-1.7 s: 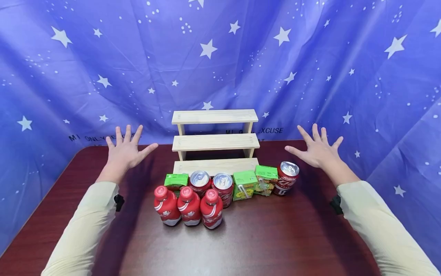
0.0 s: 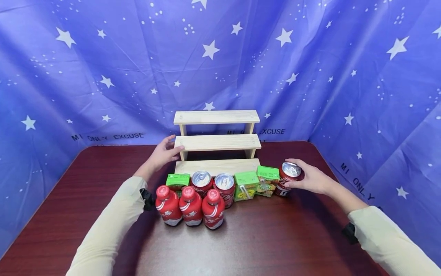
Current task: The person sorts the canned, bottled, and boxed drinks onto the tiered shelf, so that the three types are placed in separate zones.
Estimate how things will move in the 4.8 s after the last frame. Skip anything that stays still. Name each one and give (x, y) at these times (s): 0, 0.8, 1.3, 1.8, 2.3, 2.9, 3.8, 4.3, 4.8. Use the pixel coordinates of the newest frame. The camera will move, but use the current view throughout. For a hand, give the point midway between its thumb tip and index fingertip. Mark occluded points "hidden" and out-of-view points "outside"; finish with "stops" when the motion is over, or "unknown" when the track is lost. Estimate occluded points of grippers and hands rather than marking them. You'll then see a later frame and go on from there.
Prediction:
red cola can: (287, 179) (289, 178) (293, 164) (287, 151) (275, 140) (257, 124) (225, 111) (213, 108) (209, 109)
right hand: (290, 173) (292, 171) (297, 158) (292, 142) (279, 131) (259, 112) (226, 98) (213, 96) (209, 96)

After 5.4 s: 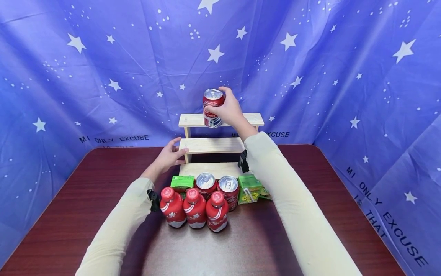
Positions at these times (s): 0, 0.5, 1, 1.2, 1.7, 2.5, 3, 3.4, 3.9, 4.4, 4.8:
right hand: (215, 96) (215, 94) (215, 94) (214, 94) (220, 97) (231, 124) (234, 154) (232, 177) (230, 186) (227, 190) (225, 192)

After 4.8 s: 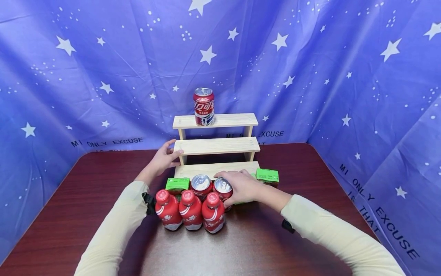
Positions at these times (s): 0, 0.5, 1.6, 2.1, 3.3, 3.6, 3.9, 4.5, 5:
red cola can: (223, 194) (223, 194) (226, 178) (228, 165) (238, 135) (236, 128) (235, 119) (229, 109) (227, 109)
right hand: (220, 193) (221, 192) (227, 171) (231, 156) (242, 124) (240, 117) (238, 108) (233, 98) (230, 98)

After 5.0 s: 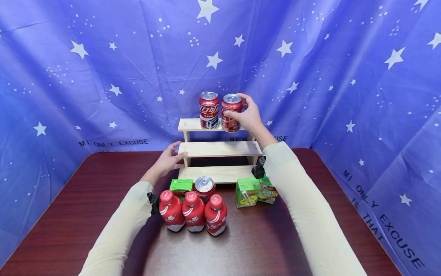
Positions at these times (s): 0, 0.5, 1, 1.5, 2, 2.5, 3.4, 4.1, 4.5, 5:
right hand: (235, 102) (235, 103) (235, 101) (236, 100) (235, 101) (236, 100) (239, 104) (239, 128) (228, 152) (213, 180)

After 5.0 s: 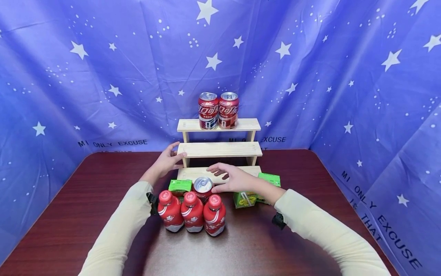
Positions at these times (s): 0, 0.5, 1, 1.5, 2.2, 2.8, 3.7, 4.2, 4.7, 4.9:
red cola can: (204, 192) (204, 192) (204, 192) (203, 192) (204, 189) (210, 185) (218, 170) (226, 161) (237, 151) (240, 147)
right hand: (212, 180) (205, 187) (202, 190) (201, 190) (204, 188) (210, 180) (219, 163) (228, 153) (239, 143) (242, 138)

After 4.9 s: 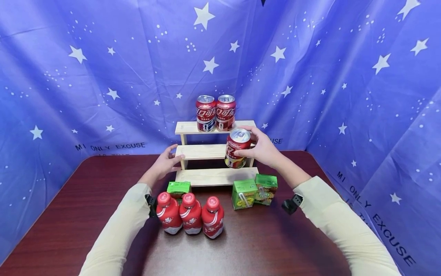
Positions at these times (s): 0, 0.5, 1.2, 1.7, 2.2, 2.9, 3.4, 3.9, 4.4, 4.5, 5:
red cola can: (238, 149) (245, 142) (250, 126) (252, 118) (250, 116) (246, 114) stops
right hand: (239, 140) (247, 132) (253, 116) (255, 108) (254, 106) (252, 104) (251, 103) (252, 103) (256, 106) (257, 107) (261, 122)

